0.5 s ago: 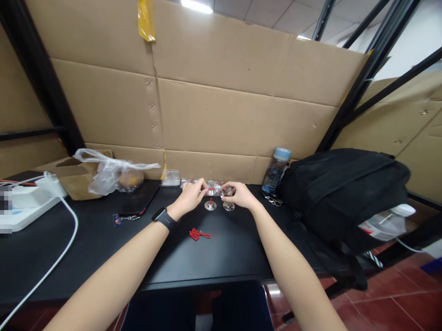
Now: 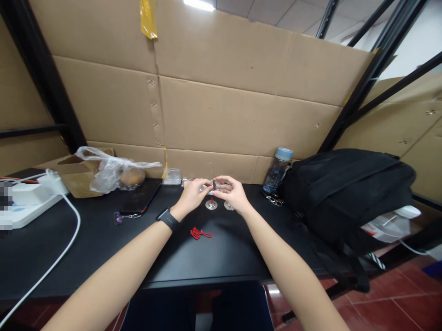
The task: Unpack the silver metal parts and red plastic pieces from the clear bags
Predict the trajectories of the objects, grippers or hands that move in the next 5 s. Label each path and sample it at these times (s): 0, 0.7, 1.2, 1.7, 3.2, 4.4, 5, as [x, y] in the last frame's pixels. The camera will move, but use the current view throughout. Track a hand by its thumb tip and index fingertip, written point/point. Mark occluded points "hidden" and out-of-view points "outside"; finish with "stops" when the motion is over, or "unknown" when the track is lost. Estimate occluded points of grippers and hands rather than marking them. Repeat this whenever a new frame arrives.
silver metal disc with red insert: [211, 204] [211, 204] [211, 204] [211, 204] [210, 207] [211, 190] [214, 185]
silver metal disc: [215, 186] [214, 186] [213, 187] [213, 191] [203, 199] [209, 189] [213, 184]
left hand: [212, 186]/[213, 187] [210, 187]/[212, 187] [211, 187]/[212, 187] [213, 196]/[214, 194] [201, 196]/[202, 199] [205, 187]/[205, 189] [167, 180]/[166, 181]
right hand: [214, 193]/[217, 179] [214, 194]/[217, 183] [216, 189]/[215, 190] [216, 197]/[216, 199] [214, 202]/[213, 204] [211, 196]/[211, 185] [215, 191]/[215, 181]

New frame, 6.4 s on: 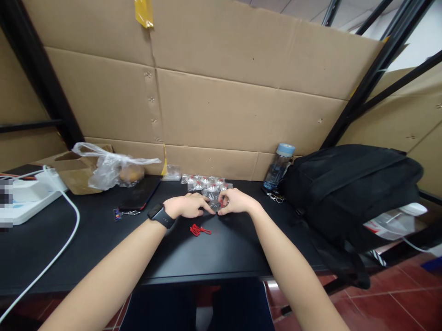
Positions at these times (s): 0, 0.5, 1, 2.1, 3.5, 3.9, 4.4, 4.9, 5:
silver metal disc with red insert: [223, 200] [222, 199] [218, 198] [215, 198] [212, 193] stops
silver metal disc: [223, 199] [222, 197] [218, 196] [215, 197] [212, 192] stops
small clear plastic bag: [214, 204] [213, 204] [211, 203] [212, 205] [212, 195] stops
left hand: [202, 213]/[215, 214] [200, 212]/[215, 215] [199, 213]/[215, 215] [198, 216]/[214, 217] [203, 198]/[207, 192] [202, 198]/[207, 195] [204, 197]/[205, 198] [204, 194]/[201, 199] [205, 194]/[201, 199]
right hand: [220, 215]/[220, 204] [218, 211]/[219, 202] [215, 210]/[218, 199] [215, 201]/[216, 193] [223, 198]/[219, 190] [221, 199]/[215, 195] [218, 197]/[215, 197] stops

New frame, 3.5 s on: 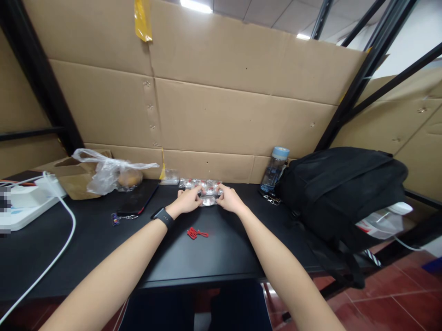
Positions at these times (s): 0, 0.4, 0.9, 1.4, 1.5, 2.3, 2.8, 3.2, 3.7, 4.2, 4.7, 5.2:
small clear plastic bag: [209, 198] [209, 197] [208, 197] [208, 199] [207, 199] [177, 187] stops
silver metal disc: hidden hidden hidden hidden hidden [226, 204] [224, 204] [226, 200] [224, 191] [208, 186] stops
small red plastic piece: [204, 234] [204, 234] [204, 234] [204, 234] [204, 234] [204, 234] [204, 234] [204, 234] [209, 206] [206, 187] [206, 186] hidden
left hand: [201, 201]/[204, 195] [200, 201]/[204, 198] [201, 200]/[203, 201] [202, 197]/[198, 202] [202, 197]/[199, 202] [179, 186]/[173, 187] [179, 186]/[176, 180] [201, 238]/[208, 231] [206, 206]/[207, 209] [207, 188]/[208, 189] stops
right hand: [220, 201]/[216, 193] [218, 202]/[212, 198] [215, 200]/[212, 200] [213, 201]/[212, 197] [213, 201]/[213, 197] [220, 184]/[222, 178] [222, 206]/[220, 196] [227, 210]/[223, 201] [222, 201]/[221, 190] [209, 195]/[213, 182] [208, 195]/[212, 186] [211, 190]/[212, 193]

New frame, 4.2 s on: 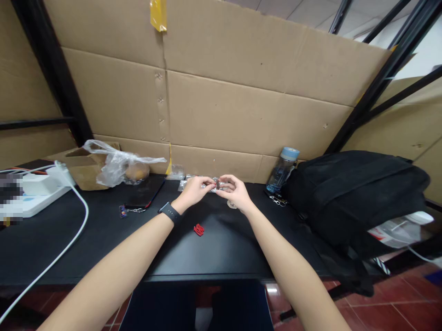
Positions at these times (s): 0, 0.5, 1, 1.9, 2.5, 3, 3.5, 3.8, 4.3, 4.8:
silver metal disc: [218, 184] [216, 183] [216, 185] [217, 201] stops
silver metal disc: [232, 204] hidden hidden hidden [232, 197] [232, 192] [225, 187] [219, 185] stops
small red plastic piece: [200, 227] [200, 227] [200, 227] [200, 227] [201, 227] [205, 210] [213, 190] [214, 185] [215, 183] hidden
left hand: [215, 186]/[216, 187] [213, 185]/[215, 186] [216, 187]/[215, 189] [202, 222]/[206, 220] [201, 228]/[203, 227] [202, 213]/[202, 209] [214, 191]/[214, 190] [214, 185]/[217, 185] stops
right hand: [218, 192]/[221, 180] [216, 193]/[220, 184] [219, 188]/[219, 191] [219, 196]/[221, 198] [231, 206]/[228, 200] [230, 198]/[228, 194] [222, 194]/[222, 182] [217, 193]/[220, 180] [216, 192]/[220, 183] [219, 186]/[219, 189]

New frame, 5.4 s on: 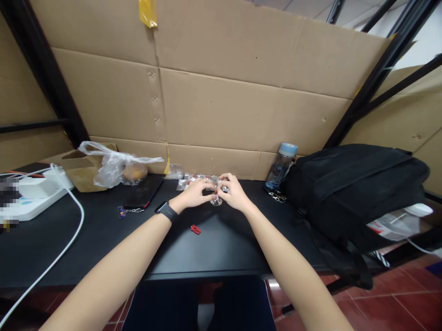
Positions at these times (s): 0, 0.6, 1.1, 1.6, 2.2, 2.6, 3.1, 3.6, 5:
silver metal disc: [216, 200] [216, 200] [216, 200] [215, 201] [217, 203] [214, 190] [215, 182] [216, 180] [224, 197]
silver metal disc: [215, 188] [204, 209] [204, 209] [204, 209] [201, 210] [210, 190] [212, 181] [215, 179] [225, 195]
small clear plastic bag: hidden [173, 171] [173, 167] [211, 188] hidden hidden hidden hidden [216, 202]
left hand: [217, 197]/[217, 193] [171, 178]/[174, 177] [172, 170]/[173, 171] [211, 193]/[210, 190] [205, 204]/[201, 205] [207, 191]/[206, 195] [211, 179]/[211, 180] [211, 183]/[209, 181] [204, 218]/[216, 213]
right hand: [218, 191]/[218, 193] [212, 198]/[210, 196] [223, 191]/[220, 187] [218, 202]/[213, 202] [221, 201]/[220, 204] [220, 192]/[219, 195] [218, 179]/[219, 182] [217, 184]/[217, 176] [219, 213]/[224, 204]

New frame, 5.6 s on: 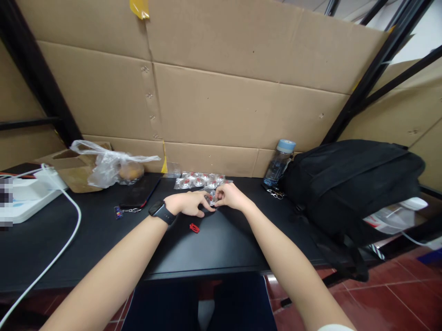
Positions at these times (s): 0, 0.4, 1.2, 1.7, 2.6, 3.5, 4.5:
silver metal disc: [218, 195] [211, 196] [210, 192] [208, 188] [205, 190] [202, 194] [196, 187]
silver metal disc: [218, 194] [211, 195] [210, 191] [208, 187] [205, 189] [202, 193] [196, 186]
small clear plastic bag: [213, 200] [210, 202] [210, 194] [208, 190] [205, 192] [202, 196] [195, 189]
left hand: [202, 216]/[215, 213] [200, 217]/[212, 213] [205, 198]/[205, 198] [201, 196]/[200, 188] [197, 187]/[201, 184] [198, 193]/[203, 185] [169, 183]/[174, 180]
right hand: [216, 206]/[217, 200] [210, 202]/[210, 191] [217, 198]/[218, 197] [217, 194]/[217, 184] [213, 190]/[212, 194] [211, 193]/[211, 187] [231, 204]/[226, 193]

